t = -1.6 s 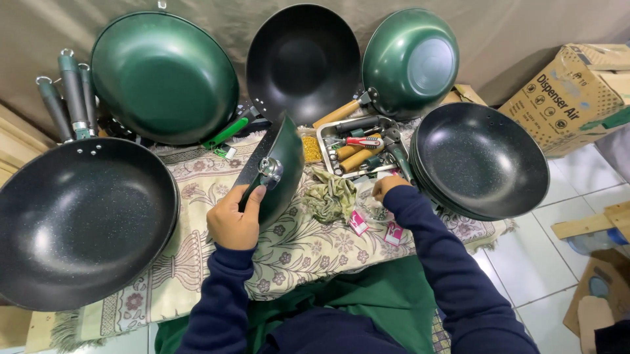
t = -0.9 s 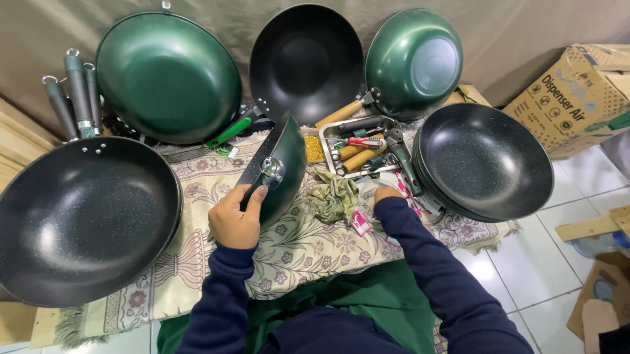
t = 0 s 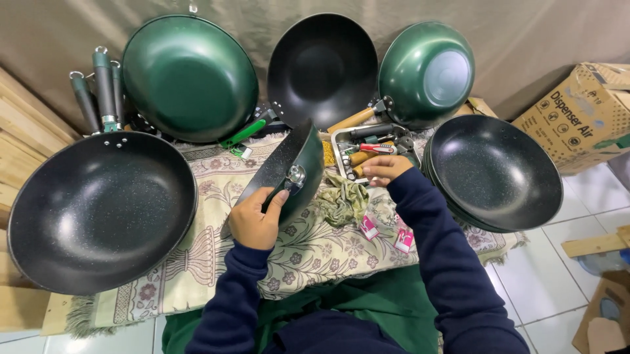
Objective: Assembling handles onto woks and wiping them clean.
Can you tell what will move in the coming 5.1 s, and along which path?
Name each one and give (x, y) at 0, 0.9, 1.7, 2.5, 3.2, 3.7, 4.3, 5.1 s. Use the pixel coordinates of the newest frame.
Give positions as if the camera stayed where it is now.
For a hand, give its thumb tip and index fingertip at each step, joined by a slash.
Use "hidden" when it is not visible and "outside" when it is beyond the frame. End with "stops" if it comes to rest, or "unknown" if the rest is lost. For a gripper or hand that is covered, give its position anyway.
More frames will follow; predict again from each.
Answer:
green speckled wok with metal handle bracket: (286, 180) (260, 196) (261, 197) (280, 172) (279, 164) stops
small metal screw: (363, 171) (282, 197) (284, 197) hidden hidden hidden hidden hidden
small metal nut: hidden hidden hidden hidden hidden hidden (317, 183) (290, 183)
left hand: (282, 188)/(281, 201) (291, 202)/(285, 211) (290, 203)/(283, 215) (272, 190)/(278, 193) (282, 183)/(287, 187) (281, 183)/(285, 185) (283, 187)/(287, 192) (285, 188)/(289, 193)
right hand: (365, 171)/(364, 166) (293, 196)/(285, 198) (295, 198)/(284, 198) (333, 125)/(331, 116) (372, 208)/(370, 205) (369, 209)/(370, 206) (314, 186)/(315, 179) (291, 184)/(293, 183)

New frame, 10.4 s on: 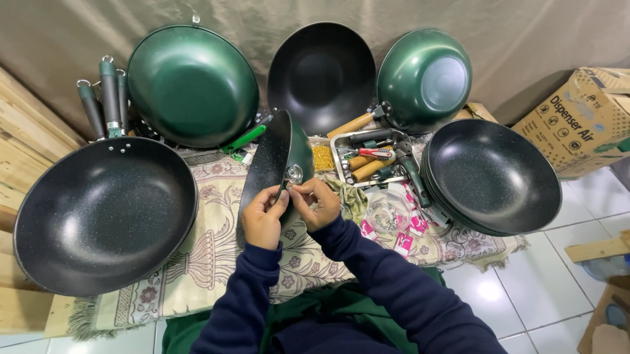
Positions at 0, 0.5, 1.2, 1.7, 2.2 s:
green speckled wok with metal handle bracket: (280, 172) (285, 185) (302, 210) (287, 220) (291, 226)
left hand: (288, 191)/(287, 190) (326, 212)/(324, 192) (266, 172)/(254, 141) (228, 189)/(222, 192) (230, 206)/(222, 199)
right hand: (290, 191)/(295, 189) (319, 180)/(326, 158) (350, 181)/(342, 167) (341, 185)/(333, 163) (339, 184)/(332, 168)

